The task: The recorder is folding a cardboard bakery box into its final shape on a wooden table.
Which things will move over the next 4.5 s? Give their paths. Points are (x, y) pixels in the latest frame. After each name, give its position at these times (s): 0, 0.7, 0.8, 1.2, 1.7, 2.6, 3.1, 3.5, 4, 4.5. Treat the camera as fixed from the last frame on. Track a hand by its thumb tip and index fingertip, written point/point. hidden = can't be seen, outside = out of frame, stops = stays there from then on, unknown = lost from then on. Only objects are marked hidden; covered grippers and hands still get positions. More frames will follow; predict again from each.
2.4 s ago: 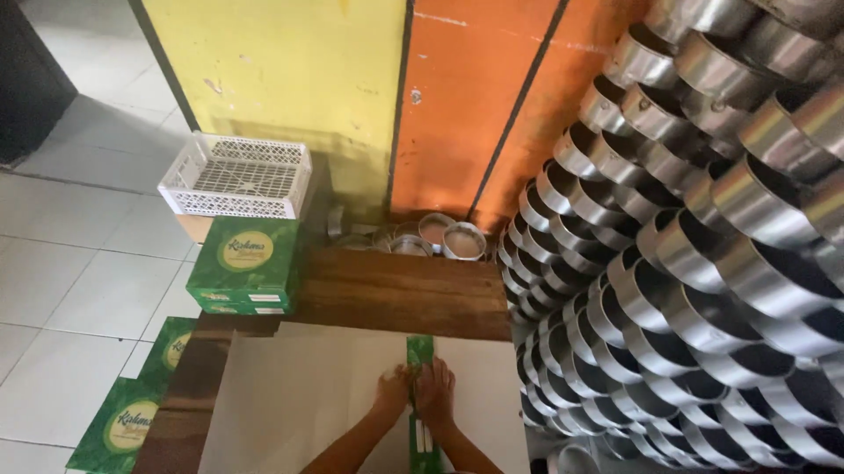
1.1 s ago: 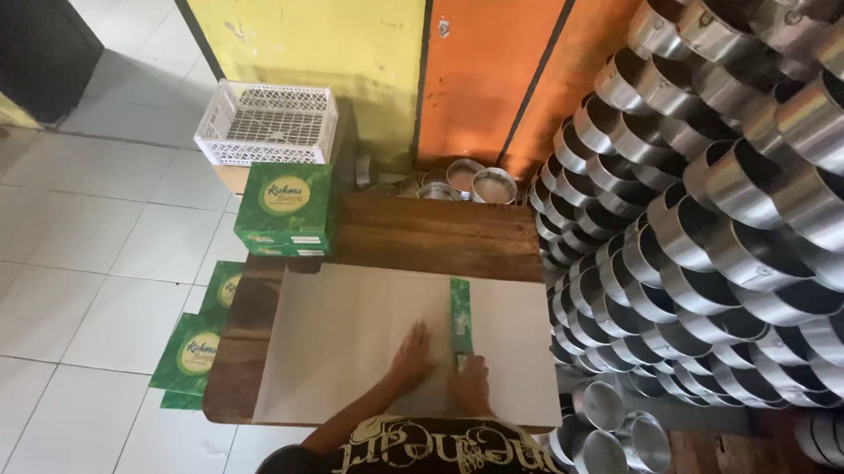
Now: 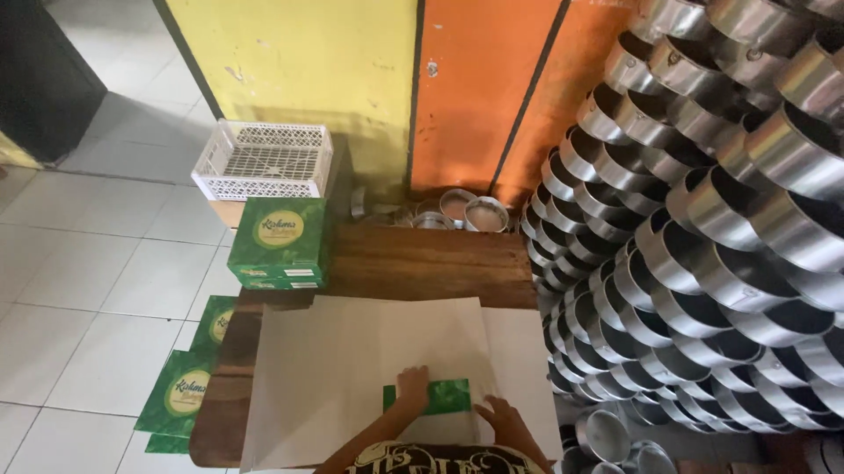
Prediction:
left hand: (424, 388)/(421, 373) (461, 378)/(439, 360) (459, 377)/(441, 358) (459, 375)/(439, 356) (460, 386)/(448, 362) (457, 386)/(443, 364) (461, 387)/(443, 365) (484, 374)/(466, 359) (474, 366)/(467, 352) (456, 375)/(442, 350)
right hand: (472, 443)/(469, 405) (459, 473)/(453, 439) outside/(451, 443) (475, 458)/(467, 433) (493, 410)/(491, 401) (466, 364)/(486, 347) (492, 369)/(501, 350) (489, 364)/(494, 348) stops

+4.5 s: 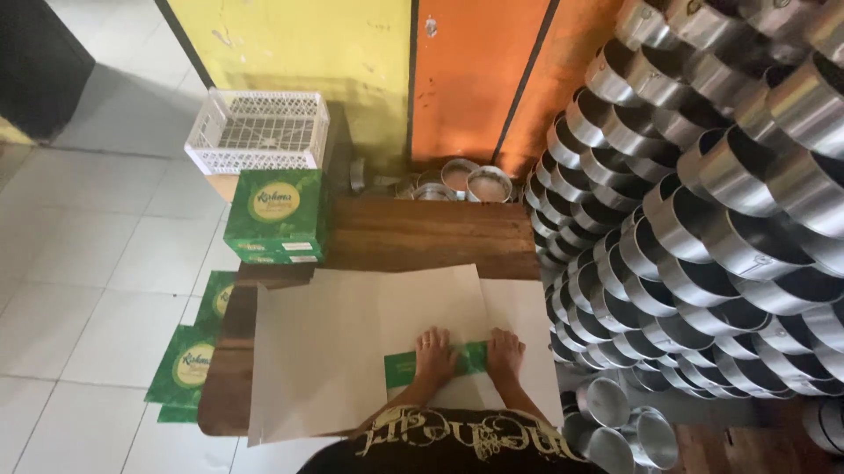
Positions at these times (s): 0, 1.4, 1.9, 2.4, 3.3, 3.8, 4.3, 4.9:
green and white cardboard box blank: (398, 337) (373, 338) (391, 336) (418, 336) (420, 335) (420, 332) (421, 335) (428, 327)
left hand: (458, 351)/(444, 327) (398, 357)/(389, 337) (414, 361)/(394, 326) (412, 408)/(401, 392) (421, 358)/(423, 336) (392, 364)/(383, 341) (362, 392)/(368, 373) (374, 408)/(383, 377)
right hand: (491, 337)/(494, 328) (397, 355)/(403, 337) (409, 360)/(421, 359) (438, 340)/(450, 348) (435, 349)/(442, 355) (437, 345)/(445, 353) (447, 345)/(455, 357) (468, 332)/(474, 344)

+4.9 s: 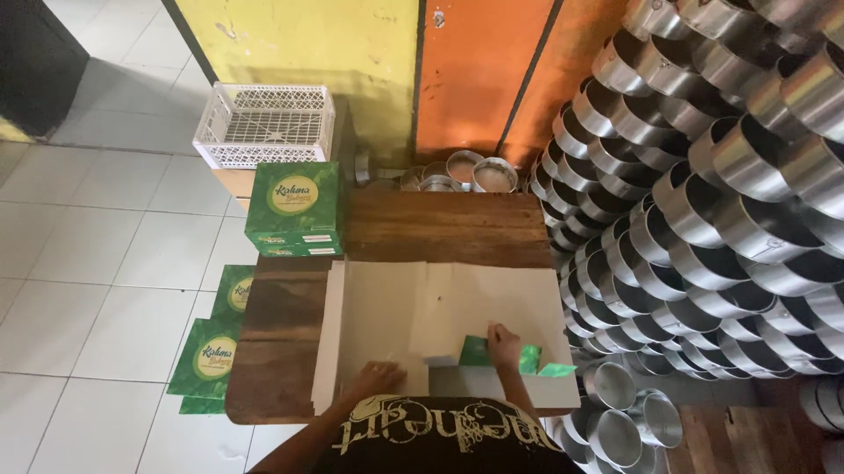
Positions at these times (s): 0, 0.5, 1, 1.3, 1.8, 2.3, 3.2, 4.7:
green and white cardboard box blank: (448, 320) (462, 302) (461, 295) (463, 296) (466, 295) (463, 295) (478, 276) (475, 299)
left hand: (399, 401)/(405, 370) (409, 344)/(404, 343) (407, 320)/(408, 317) (442, 323)/(439, 318) (444, 313)/(433, 306) (420, 314)/(408, 311) (420, 315)/(425, 283) (423, 320)/(417, 298)
right hand: (489, 323)/(494, 335) (486, 322)/(493, 328) (450, 319)/(460, 326) (455, 316)/(454, 310) (452, 311)/(460, 319) (454, 310)/(462, 321) (486, 273)/(493, 288) (435, 322)/(452, 296)

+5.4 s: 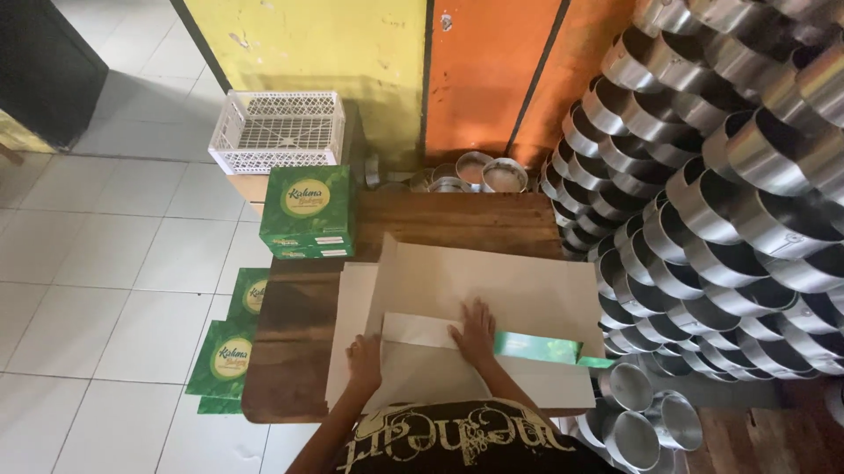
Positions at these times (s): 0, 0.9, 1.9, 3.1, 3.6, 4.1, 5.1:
left hand: (370, 366)/(370, 339) (384, 316)/(390, 305) (369, 294)/(354, 286) (399, 301)/(375, 280) (448, 314)/(429, 284) (443, 315)/(427, 287) (382, 276)/(379, 282)
right hand: (448, 326)/(464, 301) (450, 326)/(466, 300) (453, 326)/(468, 301) (454, 325)/(469, 302) (454, 326)/(469, 302) (452, 324)/(468, 301) (489, 314)/(495, 332)

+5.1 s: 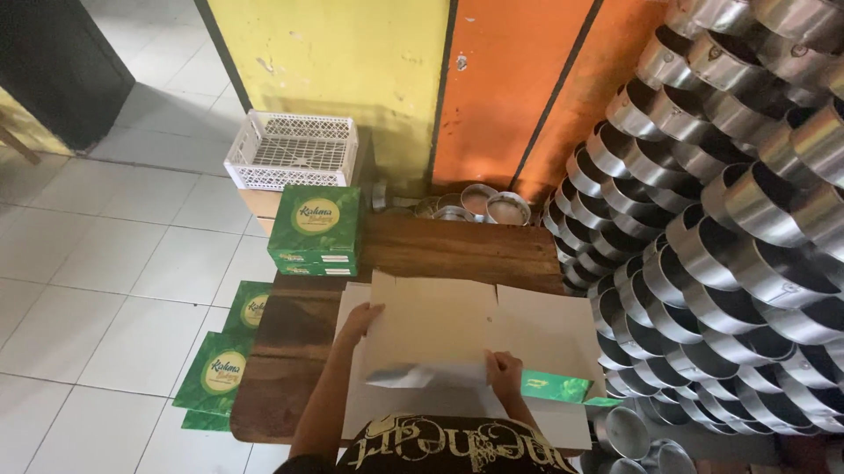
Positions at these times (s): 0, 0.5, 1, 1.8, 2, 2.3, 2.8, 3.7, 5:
green and white cardboard box blank: (475, 336) (494, 291) (521, 309) (502, 304) (496, 306) (483, 297) (439, 349) (393, 386) (380, 385)
left hand: (383, 304)/(380, 309) (406, 284)/(409, 284) (488, 383)/(475, 385) (467, 296)/(462, 271) (472, 309)/(482, 307) (461, 286)/(465, 284) (416, 412)/(412, 401) (459, 422)/(457, 410) (444, 395)/(446, 377)
right hand: (487, 351)/(492, 371) (524, 345)/(525, 351) (468, 357)/(475, 346) (473, 389)/(465, 377) (463, 417)/(456, 395) (490, 410)/(481, 390) (536, 363)/(534, 352) (533, 367)/(528, 363) (494, 373)/(483, 366)

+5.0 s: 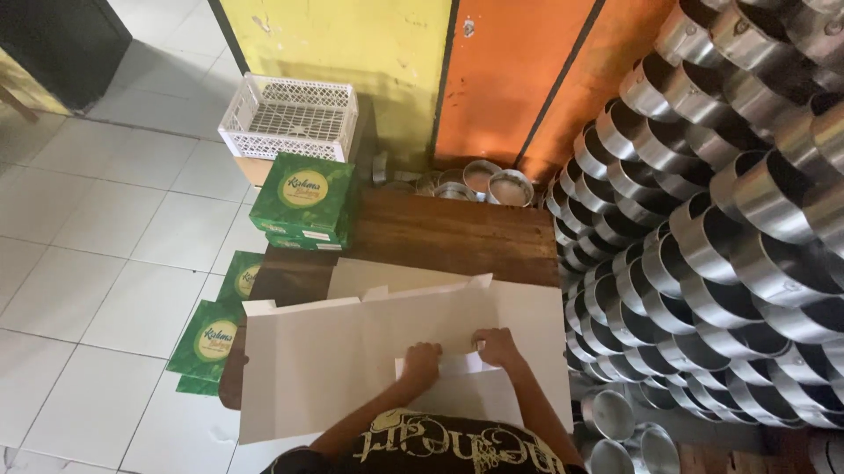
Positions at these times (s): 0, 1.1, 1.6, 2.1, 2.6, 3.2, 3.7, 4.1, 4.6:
green and white cardboard box blank: (369, 358) (377, 347) (371, 348) (365, 353) (367, 357) (369, 357) (374, 356) (376, 356) (443, 324)
left hand: (432, 370)/(435, 353) (480, 358)/(475, 332) (482, 335)/(472, 327) (472, 339)/(469, 320) (432, 345)/(423, 324) (396, 355)/(388, 334) (292, 333)/(256, 330) (259, 369)/(245, 361) (339, 304)/(333, 292)
right hand: (483, 351)/(473, 343) (494, 317)/(498, 314) (492, 320)/(494, 320) (494, 322)/(497, 326) (496, 328)/(500, 330) (505, 324)/(508, 330) (487, 326)/(503, 326) (497, 332)/(503, 334) (563, 333)/(573, 342)

